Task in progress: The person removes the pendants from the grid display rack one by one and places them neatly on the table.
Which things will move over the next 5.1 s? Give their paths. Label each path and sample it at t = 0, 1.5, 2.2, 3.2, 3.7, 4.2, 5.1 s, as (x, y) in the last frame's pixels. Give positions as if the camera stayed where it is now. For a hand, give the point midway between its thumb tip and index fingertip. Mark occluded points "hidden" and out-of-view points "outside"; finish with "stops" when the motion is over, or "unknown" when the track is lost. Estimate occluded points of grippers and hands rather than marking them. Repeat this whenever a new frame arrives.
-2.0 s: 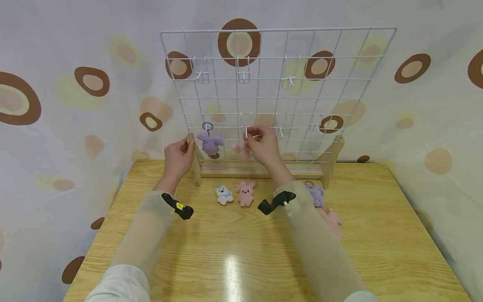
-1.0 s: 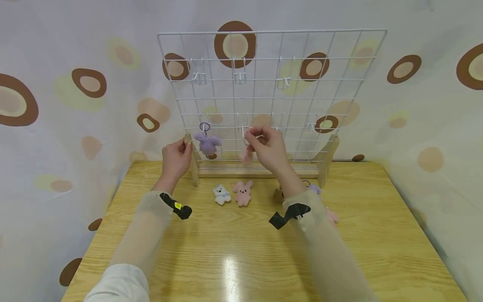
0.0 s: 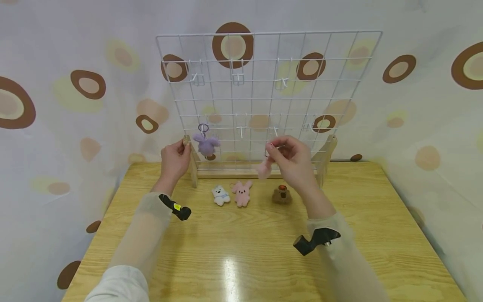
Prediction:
pink plush bunny pendant: (264, 169) (294, 201) (288, 211) (286, 217) (286, 217) (290, 222) (294, 222)
right hand: (272, 148) (303, 184) (295, 197) (293, 202) (291, 202) (295, 202) (297, 197)

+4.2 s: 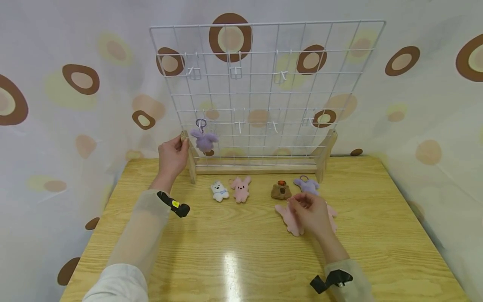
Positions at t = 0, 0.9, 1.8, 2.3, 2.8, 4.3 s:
right hand: (294, 198) (297, 193) (293, 172) (288, 159) (275, 154) (229, 141)

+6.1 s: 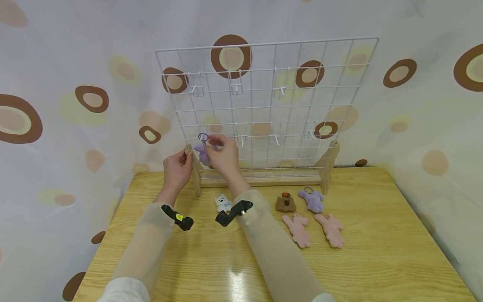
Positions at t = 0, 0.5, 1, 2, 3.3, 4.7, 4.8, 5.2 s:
purple plush bunny pendant: (203, 153) (203, 155) (201, 162) (207, 161) (236, 180) (259, 210) (260, 211) (261, 221)
right hand: (214, 143) (211, 145) (211, 143) (214, 142) (244, 160) (267, 192) (268, 193) (269, 202)

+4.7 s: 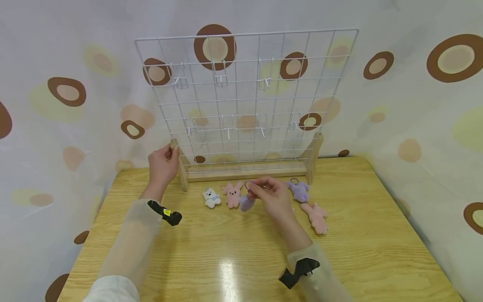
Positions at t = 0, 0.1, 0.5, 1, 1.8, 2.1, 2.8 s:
purple plush bunny pendant: (247, 202) (248, 203) (248, 212) (247, 223) (243, 223) stops
right hand: (255, 184) (255, 186) (257, 195) (256, 206) (251, 207) stops

